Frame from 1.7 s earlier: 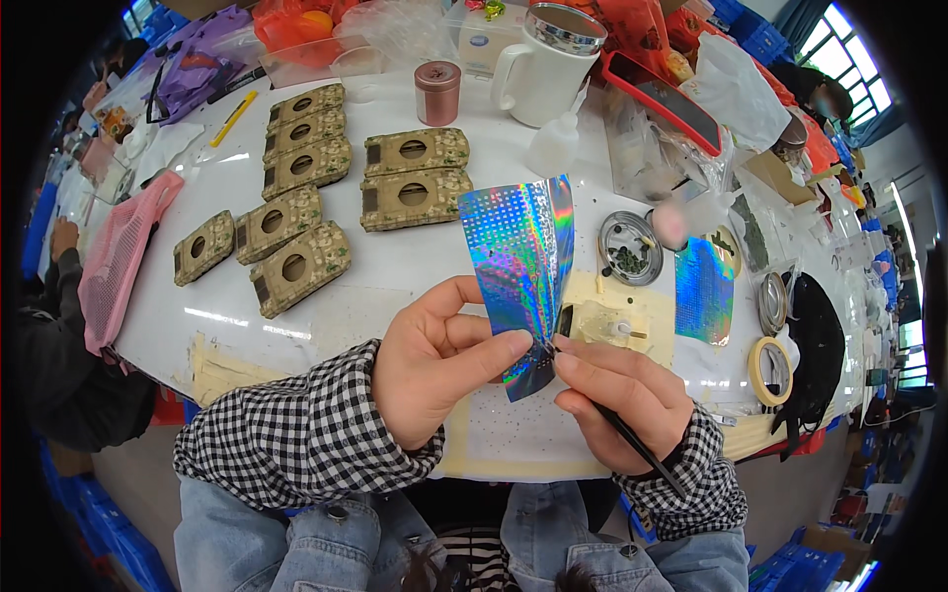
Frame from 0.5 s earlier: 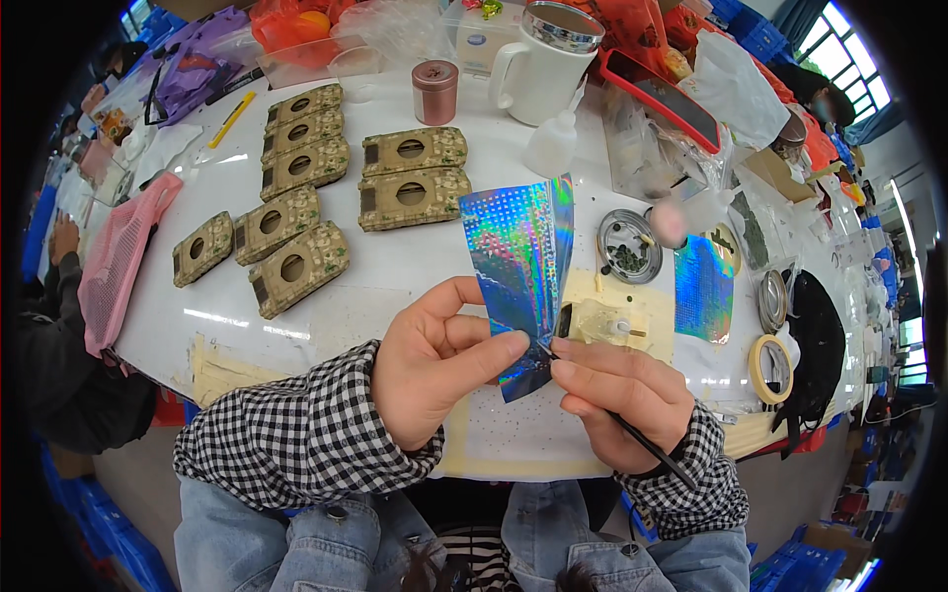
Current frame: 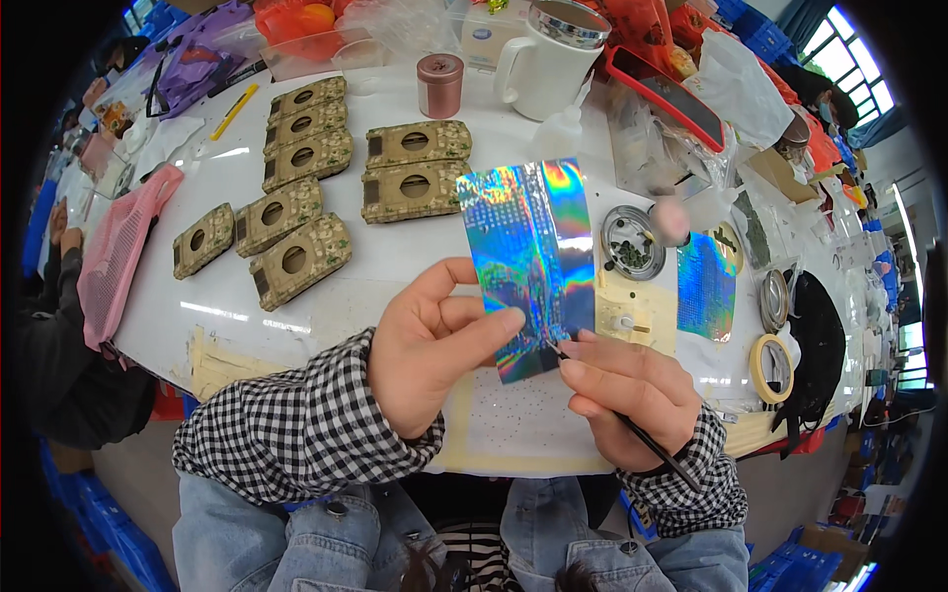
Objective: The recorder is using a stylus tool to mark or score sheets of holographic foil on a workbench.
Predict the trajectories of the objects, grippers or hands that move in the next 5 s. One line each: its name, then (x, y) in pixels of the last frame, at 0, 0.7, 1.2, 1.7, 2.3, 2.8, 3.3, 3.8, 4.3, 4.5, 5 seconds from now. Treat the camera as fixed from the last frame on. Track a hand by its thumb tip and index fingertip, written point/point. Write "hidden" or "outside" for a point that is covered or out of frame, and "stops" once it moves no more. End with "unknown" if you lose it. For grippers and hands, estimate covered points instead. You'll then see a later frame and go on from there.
holographic foil sheet: (533, 266) (495, 221) (496, 219) (517, 249) (535, 280) (534, 276) (523, 277) (523, 277) (528, 280) stops
black tweezers: (630, 423) (557, 474) (556, 479) (628, 425) (629, 424) (628, 422) (620, 420) (615, 423) (613, 457) stops
left hand: (507, 312)/(503, 272) (484, 257)/(484, 216) (488, 252)/(481, 217) (504, 295)/(513, 266) (517, 336)/(524, 298) stops
right hand: (560, 401)/(561, 367) (524, 445)/(497, 423) (522, 448)/(510, 432) (564, 423)/(588, 367) (565, 405)/(576, 356) (562, 401)/(575, 353) (558, 398)/(573, 357) (557, 401)/(571, 357) (549, 404)/(570, 364) stops

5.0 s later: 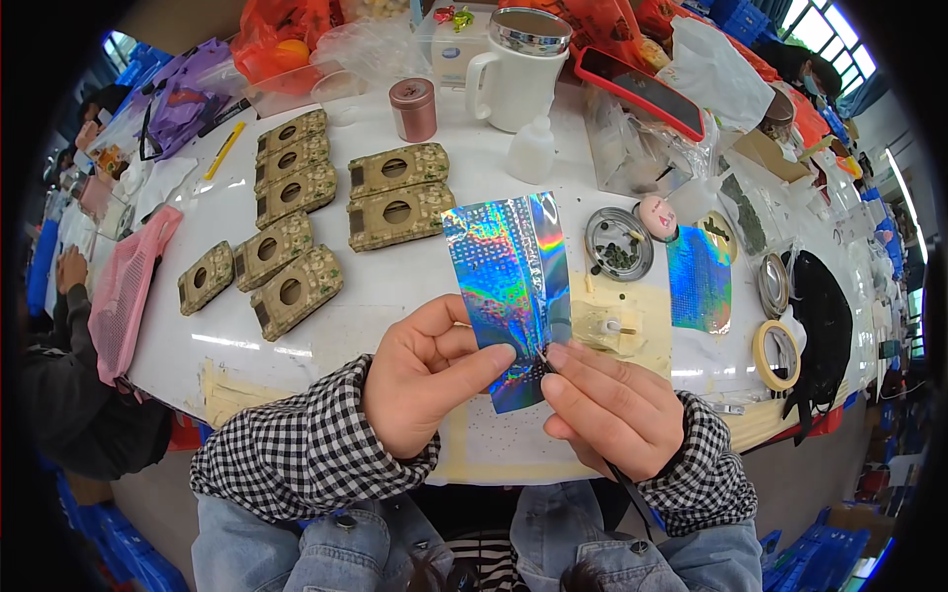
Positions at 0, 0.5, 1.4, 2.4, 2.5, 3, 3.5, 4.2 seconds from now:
holographic foil sheet: (512, 295) (490, 254) hidden (503, 271) (508, 279) (512, 295) (508, 294) (516, 295)
black tweezers: (609, 466) (602, 477) (539, 487) (614, 436) (615, 428) (615, 430) (614, 427) (602, 440)
left hand: (500, 352)/(503, 313) (474, 302)/(476, 267) unknown
right hand: (542, 419)/(555, 375) (531, 449)/(533, 410) (520, 470)/(494, 454) (556, 441)/(564, 377) (556, 433)/(559, 372) (550, 427)/(547, 368) (549, 425)/(550, 361) (543, 417)/(543, 369)

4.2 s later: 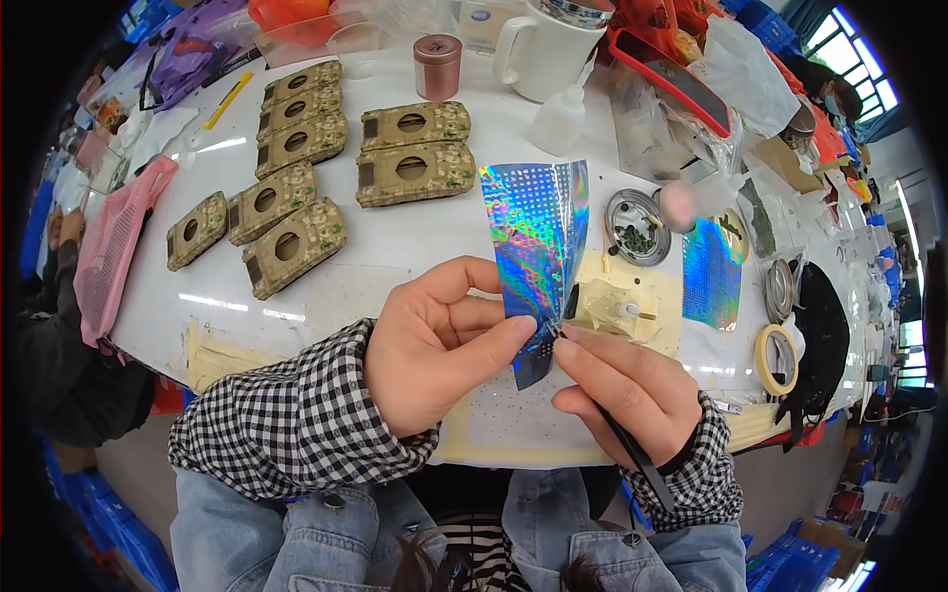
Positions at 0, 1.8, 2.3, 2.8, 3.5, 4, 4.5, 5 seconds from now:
holographic foil sheet: (535, 266) hidden (534, 266) (536, 269) (526, 197) (530, 196) (530, 194) (563, 235)
black tweezers: (616, 428) (610, 455) (612, 456) (618, 456) (558, 496) (539, 488) (547, 486) (715, 341)
right hand: (553, 399)/(562, 348) (546, 403)/(558, 358) (550, 406)/(559, 359) (552, 410)/(562, 363) (505, 465)/(500, 437) (515, 462)/(498, 439) (509, 478)/(504, 449) (666, 284)/(675, 282)

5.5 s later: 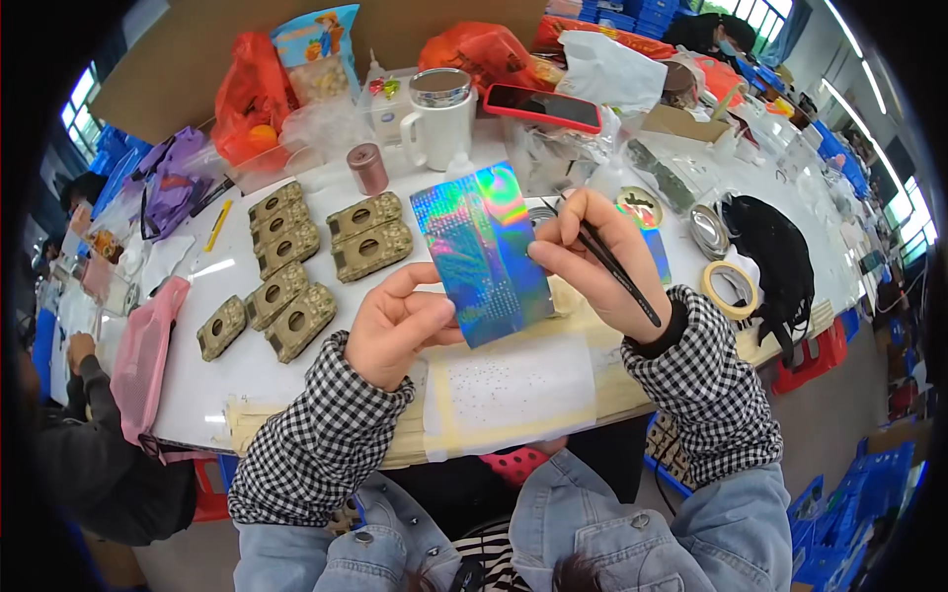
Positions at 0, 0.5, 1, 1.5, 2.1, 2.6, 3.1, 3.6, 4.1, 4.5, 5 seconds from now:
holographic foil sheet: (483, 253) (705, 177) (691, 190) stops
holographic foil sheet: (634, 246) (634, 246) (625, 246) (700, 229) (553, 416) (554, 422) (561, 426) (554, 420) stops
black tweezers: (610, 262) (747, 205) (658, 268) (760, 260) (653, 430) (655, 436) (642, 469) (635, 480) (632, 481) (632, 482) (626, 489)
left hand: (444, 302)/(455, 270) (405, 273)/(424, 255) (356, 247)/(370, 237) (374, 333)/(391, 312) (539, 444)/(545, 419) (552, 451)/(558, 434) (567, 456)/(572, 440) (560, 451)/(558, 419) (559, 451)/(548, 417) stops
right hand: (538, 251)/(565, 242) (725, 186)/(738, 187) (642, 253)/(668, 243) (730, 238)/(749, 243) (608, 422)/(638, 412) (609, 429)/(636, 418) (627, 532)/(623, 454) (592, 481)/(594, 454) (589, 480)/(592, 453) (588, 481)/(590, 456) (584, 479)/(586, 459)

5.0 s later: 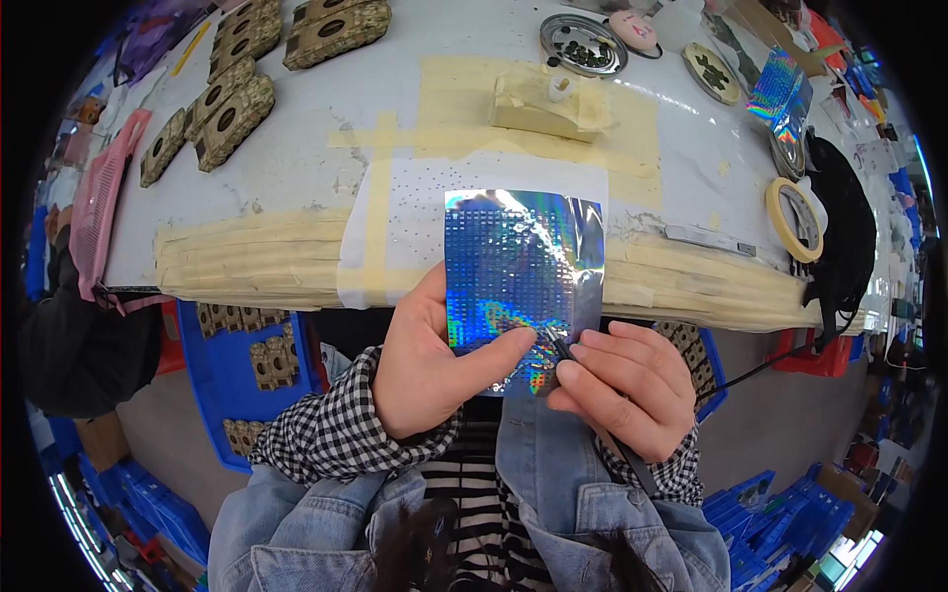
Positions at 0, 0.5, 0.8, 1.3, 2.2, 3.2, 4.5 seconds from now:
holographic foil sheet: (524, 289) (515, 287) (388, 231) (407, 233) (443, 238) (429, 244) (433, 243)
black tweezers: (609, 429) (609, 422) (619, 372) (595, 364) (582, 395) (566, 383) (556, 401)
left hand: (526, 336)/(520, 273) (519, 335)/(513, 269) (406, 294)/(378, 227) unknown
right hand: (554, 391)/(566, 363) (555, 398)/(567, 371) (569, 344)/(582, 313) (562, 326)/(567, 299) (515, 366)/(516, 317) (501, 347)/(496, 306) (501, 348)/(494, 313)

